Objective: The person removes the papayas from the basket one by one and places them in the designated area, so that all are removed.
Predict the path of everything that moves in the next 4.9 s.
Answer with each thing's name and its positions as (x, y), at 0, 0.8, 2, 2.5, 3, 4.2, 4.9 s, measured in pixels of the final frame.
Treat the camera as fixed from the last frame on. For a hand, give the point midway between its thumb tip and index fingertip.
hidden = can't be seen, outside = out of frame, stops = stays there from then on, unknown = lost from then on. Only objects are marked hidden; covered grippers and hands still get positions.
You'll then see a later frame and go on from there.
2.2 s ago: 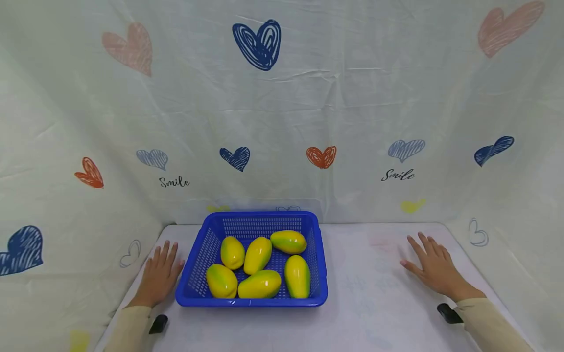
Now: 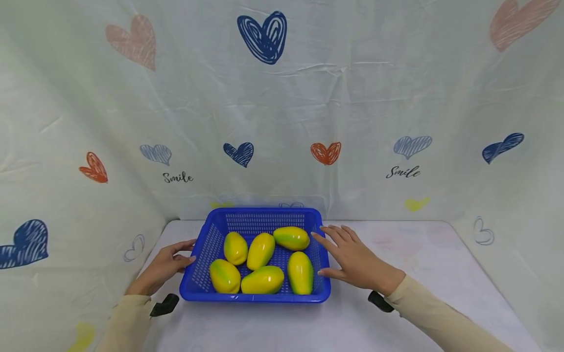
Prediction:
yellow-green papaya: (300, 273) (300, 273) (297, 273) (297, 273) (298, 273) (319, 248) (351, 252)
right hand: (314, 256) (295, 268) (292, 280) (292, 283) (292, 283) (316, 255) (348, 259)

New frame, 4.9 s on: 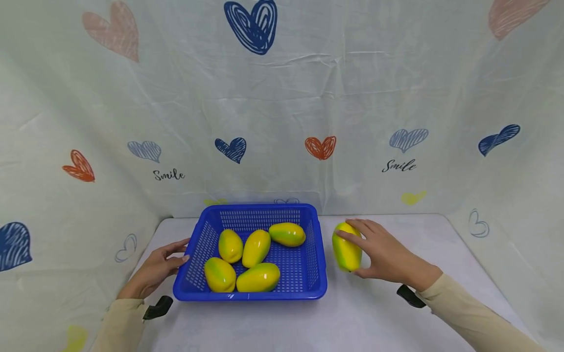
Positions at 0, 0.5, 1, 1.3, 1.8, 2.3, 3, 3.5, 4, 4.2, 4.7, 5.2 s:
yellow-green papaya: (347, 247) (356, 248) (360, 245) (361, 245) (362, 247) (364, 247) (359, 248) (356, 244) stops
right hand: (344, 255) (358, 253) (363, 249) (363, 248) (365, 251) (367, 252) (362, 249) (351, 243) (330, 234) (322, 232) (302, 233) (289, 235)

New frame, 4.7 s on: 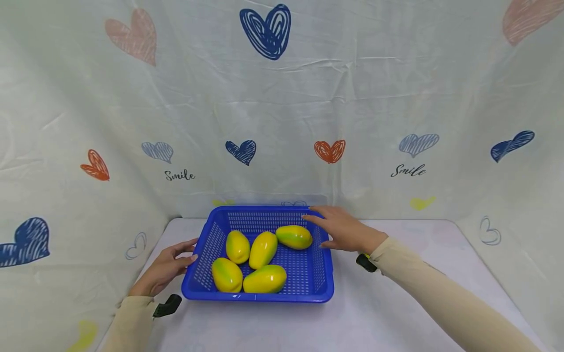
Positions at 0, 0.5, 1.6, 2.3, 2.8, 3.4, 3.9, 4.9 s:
yellow-green papaya: (294, 237) (294, 237) (292, 237) (297, 244) (297, 248) (301, 251) (301, 254) (303, 244)
right hand: (310, 235) (296, 238) (291, 244) (296, 248) (293, 253) (297, 255) (296, 258) (296, 251)

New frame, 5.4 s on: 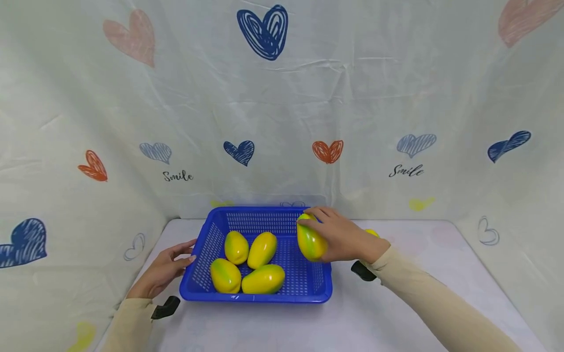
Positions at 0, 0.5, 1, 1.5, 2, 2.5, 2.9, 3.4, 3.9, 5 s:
yellow-green papaya: (312, 238) (340, 234) (372, 241) (391, 244) (401, 245) (409, 248) (410, 249) (407, 250) (402, 250) (397, 249)
right hand: (304, 243) (335, 240) (368, 246) (387, 249) (397, 252) (405, 253) (406, 255) (403, 256) (399, 255) (398, 256)

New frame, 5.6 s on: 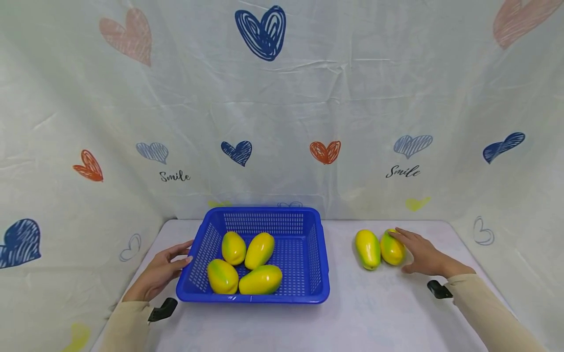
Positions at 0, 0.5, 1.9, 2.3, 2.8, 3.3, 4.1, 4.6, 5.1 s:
right hand: (395, 256) (391, 250) (329, 249) (315, 252) (298, 255) (287, 262) (268, 270) (257, 279) (254, 289)

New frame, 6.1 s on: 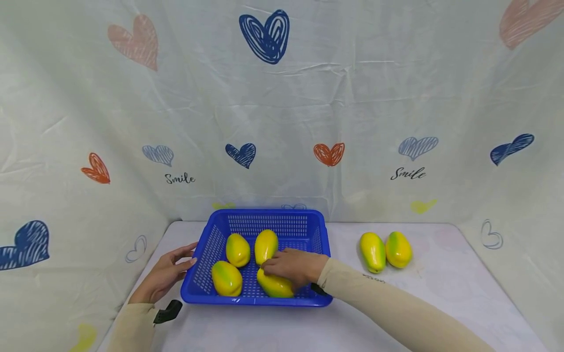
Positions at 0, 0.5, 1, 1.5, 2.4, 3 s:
yellow-green papaya: (276, 283) (281, 282) (285, 280) (287, 271) (327, 243) (354, 241)
right hand: (273, 288) (277, 290) (278, 289) (281, 281) (321, 253) (349, 248)

